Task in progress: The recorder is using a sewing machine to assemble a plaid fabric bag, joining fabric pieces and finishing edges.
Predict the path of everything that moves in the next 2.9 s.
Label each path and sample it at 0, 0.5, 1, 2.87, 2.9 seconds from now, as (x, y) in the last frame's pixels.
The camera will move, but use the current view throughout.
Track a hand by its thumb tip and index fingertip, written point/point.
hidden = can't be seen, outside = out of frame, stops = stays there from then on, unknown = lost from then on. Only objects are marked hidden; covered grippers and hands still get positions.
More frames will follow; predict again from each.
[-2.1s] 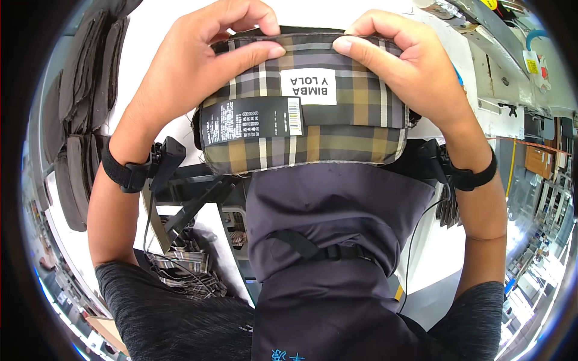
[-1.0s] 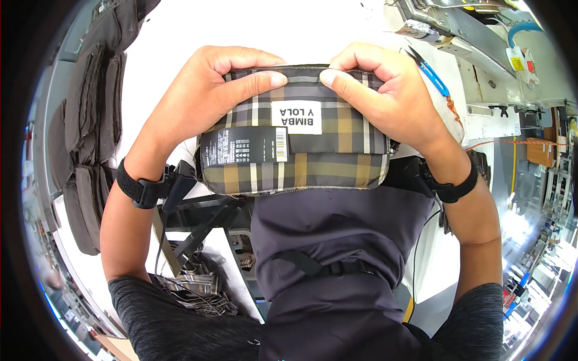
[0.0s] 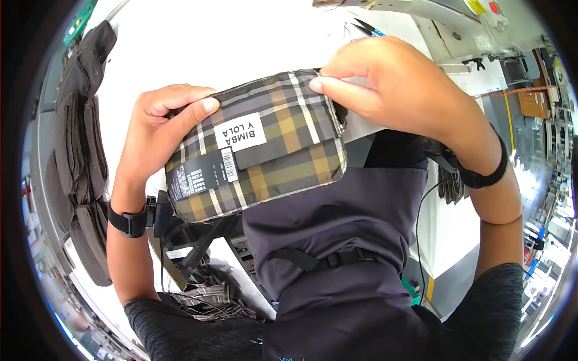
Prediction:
plaid fabric bag with white label: (257, 144) (256, 141) (258, 143) (295, 169) (285, 169)
left hand: (209, 107)/(215, 102) (209, 102)/(216, 96) (212, 99)/(217, 95) (265, 104)/(271, 93) (261, 105)/(267, 93)
right hand: (329, 87)/(348, 89) (311, 79)/(320, 78) (312, 82)/(317, 78) (322, 117)/(327, 108) (325, 121)/(333, 115)

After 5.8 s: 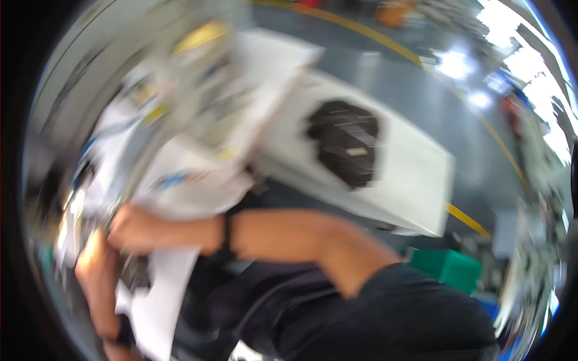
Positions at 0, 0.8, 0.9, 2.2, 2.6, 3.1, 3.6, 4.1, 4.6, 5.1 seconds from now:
plaid fabric bag with white label: (134, 269) (127, 263) (108, 249) (101, 246) (107, 255) (115, 252) (125, 249) (119, 245) stops
left hand: (106, 256)/(102, 246) (114, 243)/(104, 234) (137, 268)/(120, 257) (123, 250)/(114, 242) (138, 258)/(127, 251) (138, 256)/(125, 246) (121, 245)/(112, 236) (112, 245)/(104, 235) (115, 253)/(111, 237) (110, 245)/(106, 234)
right hand: (115, 248)/(127, 255) (120, 235)/(135, 245) (129, 242)/(133, 246) (141, 244)/(129, 230) (151, 258)/(137, 244) (150, 252)/(132, 244) (129, 244)/(119, 235) (146, 240)/(131, 230) (144, 249)/(125, 236) (138, 243)/(124, 234)

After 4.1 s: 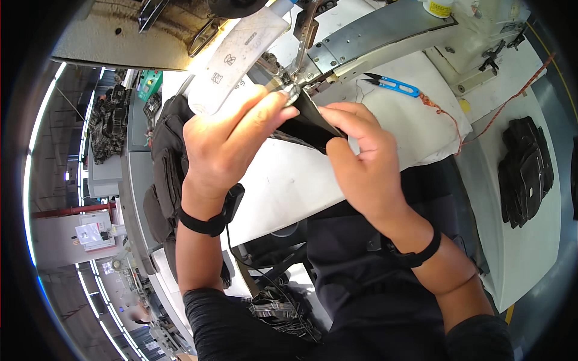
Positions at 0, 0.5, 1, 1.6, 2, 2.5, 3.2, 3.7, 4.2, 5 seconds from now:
plaid fabric bag with white label: (294, 117) (287, 119) (287, 120) (277, 114) (279, 117) (277, 118) (284, 124) (222, 130) (237, 109) (278, 107)
left hand: (278, 112)/(280, 93) (275, 122)/(288, 101) (275, 110)/(281, 94) (274, 98)/(263, 89) (262, 108)/(271, 90) (261, 104)/(274, 89) (273, 107)/(285, 93) (287, 106)/(288, 95) (283, 121)/(281, 101) (300, 124)/(297, 110)
right hand: (340, 134)/(325, 109) (327, 142)/(308, 110) (319, 129)/(303, 107) (295, 112)/(303, 108) (323, 128)/(308, 103) (324, 125)/(307, 104) (322, 135)/(308, 109) (319, 132)/(305, 105) (315, 131)/(302, 104) (326, 126)/(321, 99)

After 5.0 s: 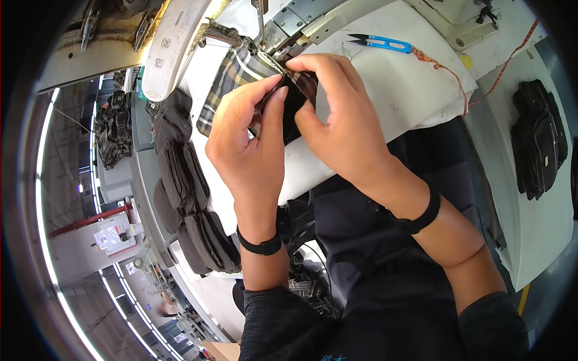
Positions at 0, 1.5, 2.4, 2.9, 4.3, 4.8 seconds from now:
plaid fabric bag with white label: (253, 79) (260, 94) (226, 112) (216, 107) (246, 119) (244, 129)
left hand: (280, 94)/(273, 80) (269, 100)/(267, 90) (281, 102)/(274, 89) (271, 89)/(266, 73) (218, 68)/(217, 55) (237, 88)/(251, 67)
right hand: (308, 92)/(297, 64) (302, 115)/(294, 89) (312, 120)/(296, 95) (300, 105)/(289, 79) (275, 104)/(280, 77) (292, 105)/(283, 83)

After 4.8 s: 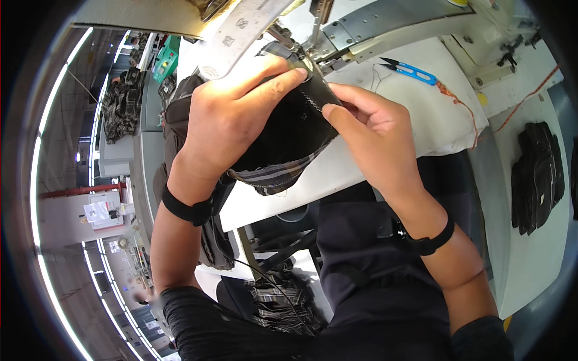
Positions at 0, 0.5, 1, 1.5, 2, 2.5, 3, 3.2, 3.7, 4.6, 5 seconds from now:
plaid fabric bag with white label: (275, 126) (287, 130) (318, 132) (258, 103) (290, 110) (276, 106) (249, 84) (229, 85) (266, 71) (280, 80) (299, 103)
left hand: (276, 86)/(296, 69) (283, 84)/(298, 66) (304, 83)/(306, 71) (317, 89)/(308, 71) (342, 153)/(343, 130) (337, 141)/(338, 120) (309, 97)/(312, 80) (308, 86)/(307, 71) (286, 97)/(285, 77) (304, 103)/(309, 84) (296, 87)/(302, 66)
right hand: (325, 113)/(319, 91) (327, 96)/(322, 80) (331, 93)/(324, 85) (328, 96)/(316, 83) (363, 144)/(355, 121) (353, 139)/(345, 114) (330, 96)/(325, 77) (321, 88)/(319, 79) (313, 103)/(319, 81) (327, 114)/(316, 89) (319, 96)/(313, 74)

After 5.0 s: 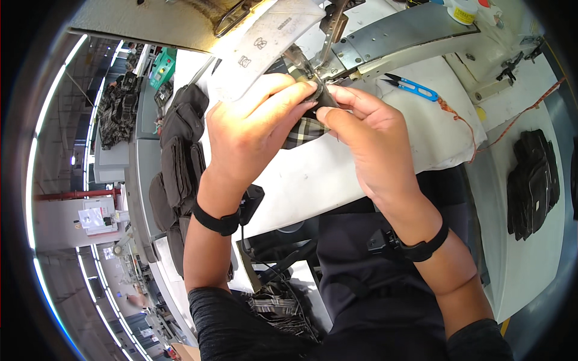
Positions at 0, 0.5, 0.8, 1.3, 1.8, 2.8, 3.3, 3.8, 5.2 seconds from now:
plaid fabric bag with white label: (303, 122) (293, 127) (293, 124) (293, 116) (298, 132) (297, 136) (279, 99) (250, 132) (304, 137)
left hand: (299, 105)/(307, 84) (286, 109)/(305, 90) (295, 99)/(301, 83) (293, 106)/(296, 92) (300, 103)/(300, 88) (295, 101)/(294, 84) (300, 115)/(300, 97) (321, 110)/(316, 91) (302, 115)/(312, 100)
right hand: (322, 114)/(316, 91) (323, 114)/(321, 107) (320, 98)/(321, 97) (320, 96)/(317, 92) (331, 128)/(339, 134) (315, 124)/(321, 119) (321, 130)/(319, 118) (334, 126)/(317, 96) (330, 119)/(323, 107)

